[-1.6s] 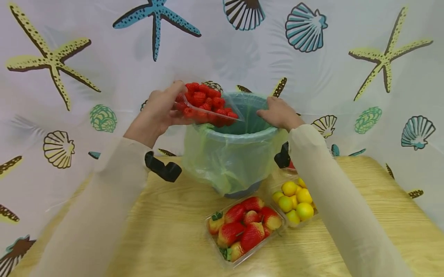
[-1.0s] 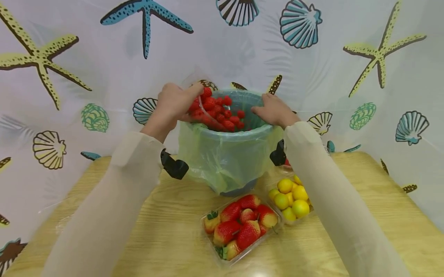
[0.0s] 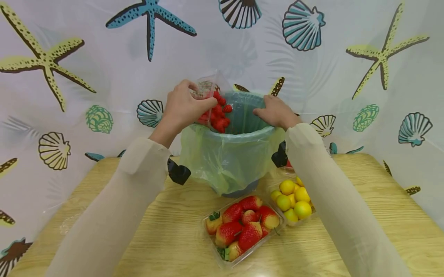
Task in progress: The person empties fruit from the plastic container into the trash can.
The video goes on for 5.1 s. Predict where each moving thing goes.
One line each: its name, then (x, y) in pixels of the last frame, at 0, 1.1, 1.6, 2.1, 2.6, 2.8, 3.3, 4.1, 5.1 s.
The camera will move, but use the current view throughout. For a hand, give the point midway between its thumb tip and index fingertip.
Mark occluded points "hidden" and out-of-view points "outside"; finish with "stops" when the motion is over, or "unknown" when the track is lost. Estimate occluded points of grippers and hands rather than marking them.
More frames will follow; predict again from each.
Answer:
clear plastic container for small red berries: (212, 102) (216, 99) (219, 97) (218, 101) (216, 110) (213, 110) (192, 108) (136, 121) (150, 177)
left hand: (197, 100) (204, 98) (207, 98) (199, 98) (177, 99) (171, 101) (155, 105) (114, 125) (132, 165)

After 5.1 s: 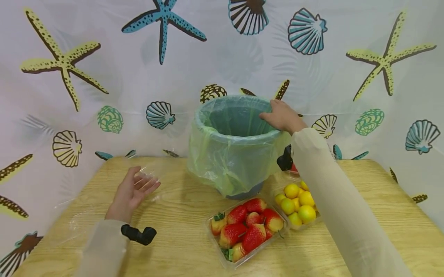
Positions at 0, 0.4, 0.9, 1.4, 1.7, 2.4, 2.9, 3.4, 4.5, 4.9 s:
clear plastic container for small red berries: (157, 176) (162, 180) (169, 182) (173, 183) (175, 183) (175, 183) (175, 183) (175, 183) hidden hidden
left hand: (140, 164) (144, 170) (151, 177) (155, 180) (150, 179) (132, 170) (136, 152) (149, 128) (195, 102) (207, 106)

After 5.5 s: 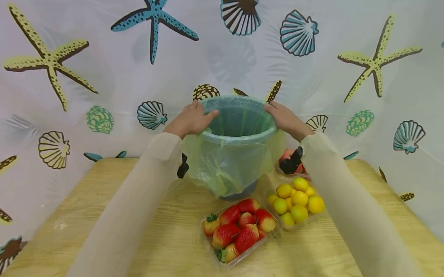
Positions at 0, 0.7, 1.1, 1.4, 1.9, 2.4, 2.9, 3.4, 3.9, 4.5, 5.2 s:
clear plastic container for yellow citrus fruit: (295, 202) (295, 202) (295, 202) (295, 202) (295, 202) (292, 202) (293, 203) (298, 205) (299, 205) (306, 200) (315, 188)
right hand: (252, 108) (285, 138) (291, 155) (293, 167) (297, 180) (295, 186) (298, 185) (299, 184) (300, 186) (306, 184) (316, 173)

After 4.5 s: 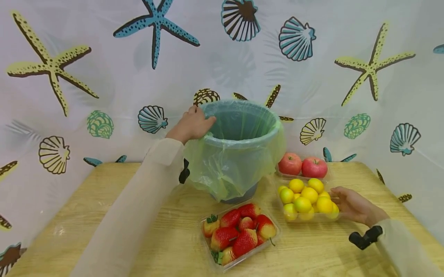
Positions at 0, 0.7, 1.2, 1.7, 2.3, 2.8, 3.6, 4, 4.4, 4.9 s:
clear plastic container for yellow citrus fruit: (308, 201) (317, 189) (320, 173) (321, 163) (323, 148) (325, 129) (296, 108) (265, 109) (247, 114) (242, 122)
right hand: (306, 186) (315, 175) (320, 167) (318, 160) (322, 149) (328, 131) (305, 108) (276, 106) (256, 103) (246, 109)

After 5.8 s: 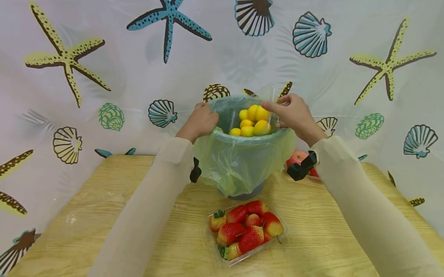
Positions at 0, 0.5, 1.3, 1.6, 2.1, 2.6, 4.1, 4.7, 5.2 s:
clear plastic container for yellow citrus fruit: (254, 115) (248, 114) (251, 114) (253, 111) (256, 116) (277, 113) (332, 171) (320, 195) (317, 210)
right hand: (253, 107) (246, 110) (246, 113) (250, 107) (264, 103) (287, 102) (338, 155) (317, 184) (316, 198)

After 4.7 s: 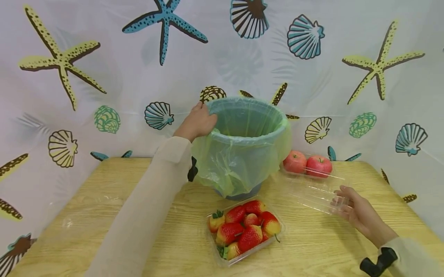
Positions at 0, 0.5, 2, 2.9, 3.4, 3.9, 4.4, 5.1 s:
clear plastic container for yellow citrus fruit: (316, 194) (314, 208) (306, 211) stops
clear plastic container with two red apples: (307, 167) (307, 167) (307, 167) (307, 167) (306, 163) (307, 167) (309, 164) (323, 146)
right hand: (313, 182) (312, 197) (316, 173) (313, 164) (308, 160) (306, 165) (303, 165) (318, 150)

